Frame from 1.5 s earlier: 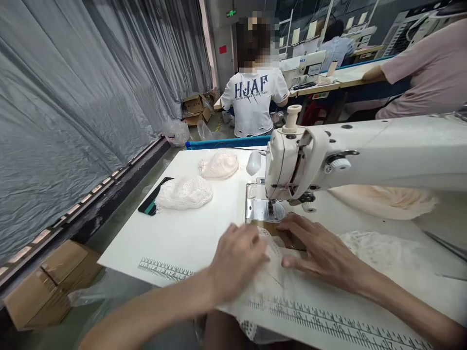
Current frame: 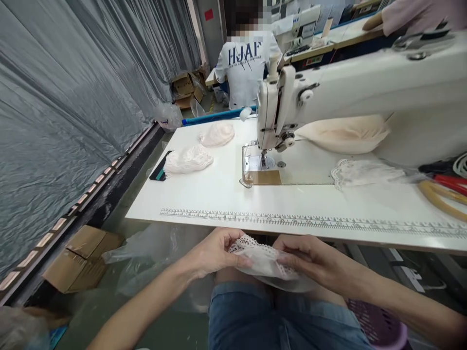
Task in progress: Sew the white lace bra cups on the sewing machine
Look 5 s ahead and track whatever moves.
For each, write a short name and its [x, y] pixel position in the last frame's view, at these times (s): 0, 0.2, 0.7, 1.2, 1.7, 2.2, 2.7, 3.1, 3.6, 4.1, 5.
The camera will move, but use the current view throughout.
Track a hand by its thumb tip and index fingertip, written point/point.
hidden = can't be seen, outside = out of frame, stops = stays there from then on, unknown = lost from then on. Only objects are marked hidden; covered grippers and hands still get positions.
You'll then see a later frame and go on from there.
white lace and mesh bra cup: [267, 262] [274, 295] [269, 295] [263, 284] [265, 291] [265, 290] [270, 291] [301, 331] [270, 294] [256, 267] [253, 189]
left hand: [262, 267]/[254, 253] [266, 288]/[260, 274] [262, 278]/[259, 284] [263, 282]/[263, 284] [271, 296]/[267, 292] [270, 294]/[265, 294] [270, 287]/[267, 287] [279, 306]/[276, 303] [282, 291]/[273, 288] [266, 256]/[258, 258] [259, 166]/[263, 165]
right hand: [274, 255]/[280, 268] [281, 276]/[288, 296] [278, 301]/[288, 312] [275, 291]/[281, 301] [273, 289]/[283, 304] [272, 293]/[279, 304] [287, 305]/[286, 305] [321, 335]/[316, 340] [290, 290]/[271, 291] [285, 270]/[275, 279] [277, 178]/[267, 183]

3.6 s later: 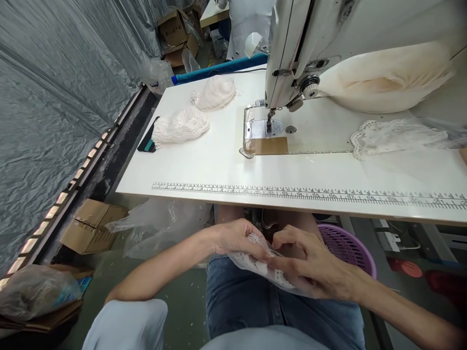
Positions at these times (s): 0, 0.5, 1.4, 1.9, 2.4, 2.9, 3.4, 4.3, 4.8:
white lace and mesh bra cup: [266, 265] [254, 241] [255, 159] [261, 155] [259, 142] [260, 137] [261, 120] [258, 127] [259, 126]
left hand: [281, 265]/[270, 259] [266, 232]/[256, 232] [264, 131]/[269, 129] [270, 134]/[271, 142] [265, 129]/[258, 133] [262, 125]/[264, 132] [273, 141]/[273, 145] [265, 157]/[270, 147] [267, 157]/[269, 151]
right hand: [288, 261]/[269, 263] [286, 245]/[275, 253] [286, 143]/[273, 151] [285, 141]/[273, 149] [288, 133]/[273, 133] [287, 132]/[275, 133] [287, 134]/[279, 140] stops

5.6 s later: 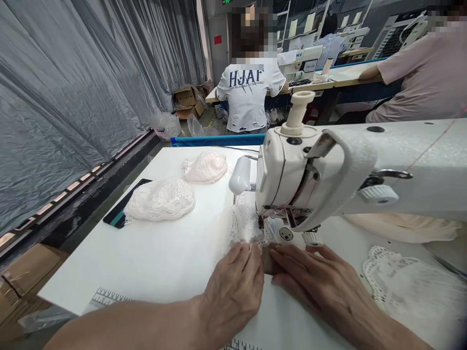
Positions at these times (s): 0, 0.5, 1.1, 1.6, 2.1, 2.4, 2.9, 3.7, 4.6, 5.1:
white lace and mesh bra cup: [245, 225] [247, 226] [244, 226] [245, 226] [244, 221] [242, 219] [233, 228] [221, 343] hidden hidden
left hand: [255, 273]/[264, 254] [252, 280]/[252, 268] [247, 286]/[252, 274] [247, 294]/[249, 281] [246, 268]/[244, 266] [250, 264]/[245, 257] [249, 293]/[245, 276] [242, 286]/[233, 275] unknown
right hand: [282, 268]/[273, 258] [276, 280]/[266, 257] [279, 281]/[267, 258] [277, 279]/[267, 258] [270, 267]/[261, 250] [271, 263]/[262, 244] [277, 253]/[271, 239] [307, 272]/[326, 279] unknown

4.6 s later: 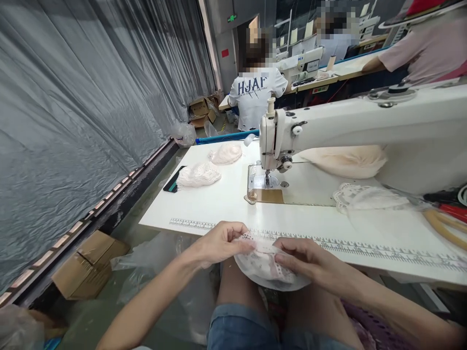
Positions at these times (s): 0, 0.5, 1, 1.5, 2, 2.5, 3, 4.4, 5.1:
white lace and mesh bra cup: [267, 263] [275, 309] [278, 318] [285, 326] [278, 315] [272, 308] [272, 306] stops
left hand: [262, 247]/[254, 246] [262, 283]/[263, 289] [270, 295]/[269, 301] [290, 312]/[286, 307] [279, 320]/[279, 307] [276, 300]/[270, 302] [277, 296]/[264, 295] [275, 304]/[271, 305] [271, 288]/[267, 298]
right hand: [273, 254]/[280, 268] [300, 328]/[303, 331] [295, 332]/[299, 335] [290, 322]/[303, 331] [279, 310]/[291, 326] [281, 322]/[286, 329] [275, 305]/[287, 317] [281, 297]/[286, 307] [275, 310]/[278, 308]

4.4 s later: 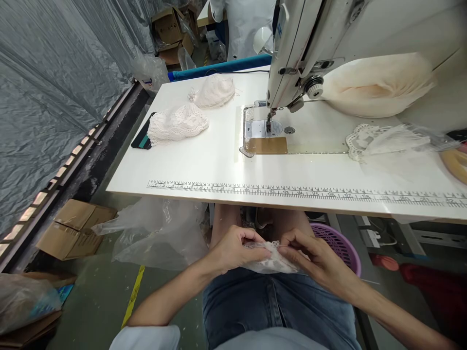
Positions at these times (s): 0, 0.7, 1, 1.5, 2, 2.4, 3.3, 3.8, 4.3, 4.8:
white lace and mesh bra cup: [270, 258] [270, 256] [280, 264] [280, 256] [276, 251] [281, 255] [271, 161] [277, 147] [271, 127] [267, 116]
left hand: [276, 256]/[270, 255] [272, 243]/[266, 250] [280, 251]/[271, 254] [283, 245]/[274, 250] [279, 237]/[269, 244] [283, 245]/[271, 247] [277, 136]/[266, 143] [280, 138]/[274, 142] [275, 120]/[266, 131] [260, 130]/[265, 135]
right hand: [281, 248]/[283, 254] [277, 262]/[276, 257] [284, 268]/[284, 269] [284, 259]/[287, 263] [282, 255]/[288, 262] [283, 255]/[289, 262] [283, 157]/[298, 168] [305, 139]/[282, 145] [298, 143]/[278, 145] [287, 146]/[275, 139]

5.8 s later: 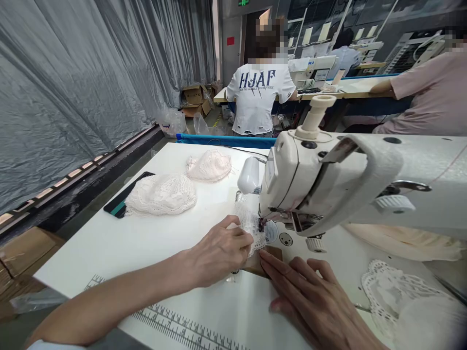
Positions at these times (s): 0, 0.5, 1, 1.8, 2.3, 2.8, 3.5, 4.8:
white lace and mesh bra cup: [248, 228] [244, 218] [224, 285] [239, 326] [268, 319] outside hidden outside
white scalloped lace piece: hidden hidden hidden hidden [404, 303] [232, 283] outside outside
left hand: [240, 243]/[245, 258] [246, 231]/[241, 235] [221, 257]/[233, 257] [250, 292]/[251, 274] outside [209, 305]/[239, 298] outside [213, 340]/[201, 327]
right hand: [273, 294]/[260, 259] [272, 286]/[259, 254] [292, 280]/[294, 292] [319, 321]/[330, 320] unknown

